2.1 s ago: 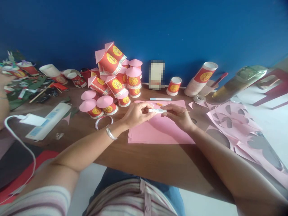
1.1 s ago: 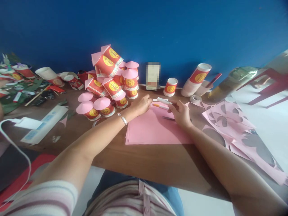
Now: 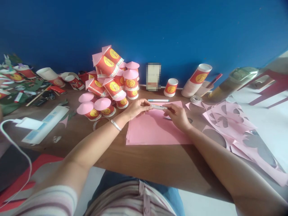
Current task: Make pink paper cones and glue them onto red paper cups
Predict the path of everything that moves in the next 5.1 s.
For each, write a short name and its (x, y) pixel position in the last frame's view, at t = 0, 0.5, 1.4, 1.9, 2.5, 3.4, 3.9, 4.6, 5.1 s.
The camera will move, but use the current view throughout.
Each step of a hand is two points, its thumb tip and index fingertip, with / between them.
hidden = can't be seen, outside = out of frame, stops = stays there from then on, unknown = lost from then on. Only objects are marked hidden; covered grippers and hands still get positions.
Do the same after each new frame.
pink paper cone: hidden hidden (150, 109) (150, 112) (152, 115) (154, 118) (152, 119) (152, 123) (153, 120)
left hand: (153, 108)/(150, 106) (147, 127)/(149, 113) (151, 107)/(147, 105) (148, 108)/(144, 113) (152, 112)/(151, 114) (154, 115)/(150, 118) (154, 116)/(151, 118) (155, 115)/(149, 120) (153, 112)/(151, 117)
right hand: (163, 109)/(162, 107) (167, 109)/(164, 107) (158, 112)/(159, 114) (160, 112)/(160, 114) (159, 112)/(161, 115) (158, 113)/(162, 116) (158, 113)/(160, 109) (154, 118)/(155, 111) (157, 115)/(159, 108)

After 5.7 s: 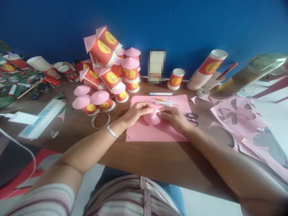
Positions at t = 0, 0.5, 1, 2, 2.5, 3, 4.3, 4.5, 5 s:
pink paper cone: (153, 116) (153, 116) (153, 115) (153, 114) (155, 113) (156, 112) (154, 109) stops
left hand: (155, 110)/(152, 113) (157, 114)/(155, 113) (155, 116)/(154, 109) (154, 108)/(151, 106) (155, 109)/(152, 106) (155, 109)/(152, 106) (152, 104)/(149, 103) (153, 104)/(151, 105) (152, 104)/(150, 106)
right hand: (157, 114)/(156, 115) (156, 113)/(158, 116) (156, 114)/(158, 117) (157, 113)/(160, 116) (155, 114)/(162, 119) (154, 114)/(165, 119) (161, 107)/(161, 115) (160, 108)/(162, 116) (158, 112)/(159, 115)

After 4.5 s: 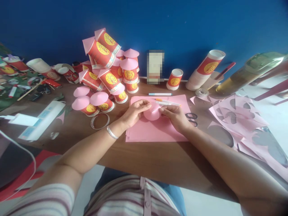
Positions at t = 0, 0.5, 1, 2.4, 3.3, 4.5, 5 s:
left hand: (152, 105)/(150, 105) (151, 104)/(149, 107) (153, 107)/(150, 109) (147, 103)/(146, 106) (146, 105)/(144, 108) (151, 111)/(148, 115) (154, 112)/(150, 115)

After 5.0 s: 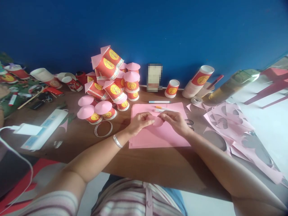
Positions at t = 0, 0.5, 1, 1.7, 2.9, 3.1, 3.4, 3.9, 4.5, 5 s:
pink paper cone: (157, 121) (152, 118) (151, 118) (153, 119) (150, 122) stops
black-handled scissors: (189, 124) (180, 123) (179, 124) (169, 122) (163, 127) stops
left hand: (156, 121)/(152, 122) (151, 115)/(147, 116) (150, 115)/(145, 116) (150, 118)/(144, 118) (149, 121)/(149, 119) (149, 121)/(149, 119) (149, 121)/(149, 118) (149, 121)/(149, 119) (149, 121)/(148, 119) (149, 121)/(146, 119)
right hand: (161, 114)/(160, 120) (185, 123)/(182, 122) (189, 126)/(181, 124) (167, 126)/(162, 115) (163, 134)/(158, 127) (163, 134)/(158, 127) (163, 133)/(158, 128) (164, 134)/(158, 127) (163, 134)/(158, 128) (163, 134)/(158, 130)

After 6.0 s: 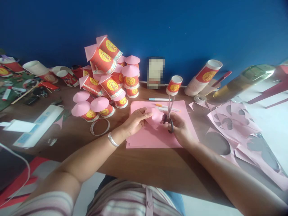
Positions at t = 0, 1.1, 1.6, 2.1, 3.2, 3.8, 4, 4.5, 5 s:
pink paper cone: (154, 116) (158, 115) (147, 111) (147, 109) stops
black-handled scissors: (169, 115) (174, 113) (166, 116) (177, 126) (183, 127) stops
left hand: (152, 113)/(149, 116) (152, 118)/(151, 118) (146, 110)/(146, 107) (143, 107)/(143, 103) (146, 109)/(145, 106) (146, 109)/(145, 105) (146, 109)/(145, 106) (144, 108)/(144, 104) (144, 108)/(144, 104)
right hand: (163, 124)/(163, 114) (168, 120)/(168, 114) (169, 121)/(168, 117) (187, 130)/(178, 126) (149, 115)/(147, 113) (149, 113)/(147, 114) (148, 113)/(146, 113) (153, 110)/(153, 114) (158, 106)/(155, 115)

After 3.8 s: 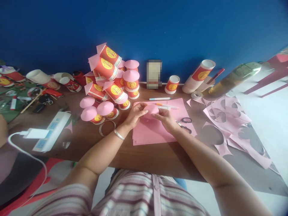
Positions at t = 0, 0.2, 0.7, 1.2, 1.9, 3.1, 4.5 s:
pink paper cone: (151, 110) (151, 110) (150, 110) (150, 110) (152, 110) (122, 125) (122, 120)
left hand: (148, 110)/(146, 106) (148, 110)/(147, 107) (146, 109)/(145, 105) (146, 109)/(145, 105) (150, 111)/(148, 108) (119, 124)/(115, 120) (118, 124)/(116, 114)
right hand: (151, 114)/(150, 114) (151, 114)/(148, 113) (154, 110)/(155, 114) (158, 106)/(157, 114) (158, 108)/(153, 110) (150, 115)/(150, 116) (150, 115)/(149, 117)

